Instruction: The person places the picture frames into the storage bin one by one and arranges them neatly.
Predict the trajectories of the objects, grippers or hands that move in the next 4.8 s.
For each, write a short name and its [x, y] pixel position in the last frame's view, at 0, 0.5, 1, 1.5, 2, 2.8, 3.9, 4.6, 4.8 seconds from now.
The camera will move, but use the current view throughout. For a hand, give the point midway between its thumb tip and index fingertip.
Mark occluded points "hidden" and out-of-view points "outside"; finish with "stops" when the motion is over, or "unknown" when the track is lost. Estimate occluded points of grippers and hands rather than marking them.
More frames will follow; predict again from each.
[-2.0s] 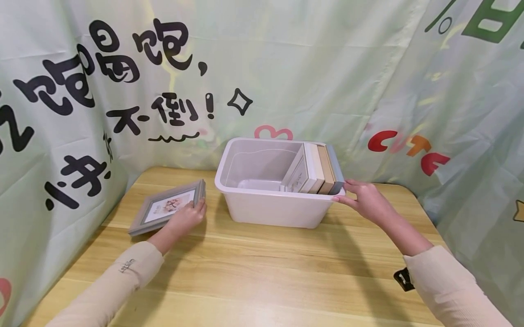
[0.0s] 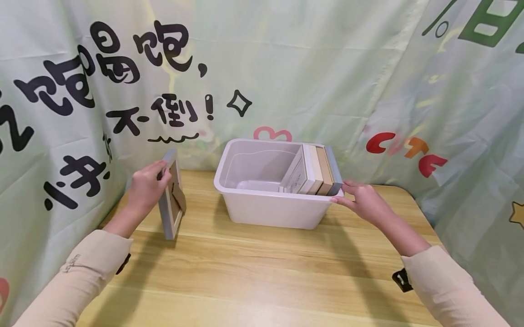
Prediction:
gray picture frame: [171, 195] [177, 186] [182, 168] [190, 151] [202, 134] [229, 136] [253, 153] [267, 162] [270, 164]
left hand: [169, 168] [173, 157] [177, 138] [184, 119] [195, 102] [223, 106] [255, 138] [272, 153] [277, 158]

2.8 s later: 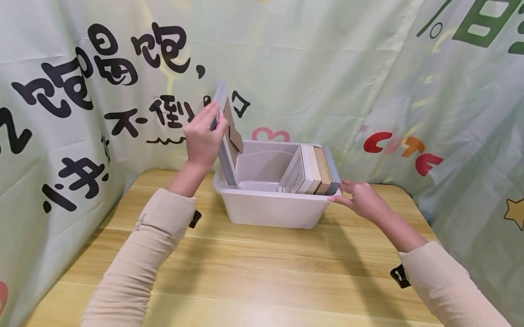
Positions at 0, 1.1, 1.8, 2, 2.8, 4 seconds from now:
gray picture frame: [228, 136] [252, 154] [266, 162] [269, 164] [280, 165] [295, 167]
left hand: [222, 107] [253, 138] [270, 154] [275, 158] [292, 167] [308, 180]

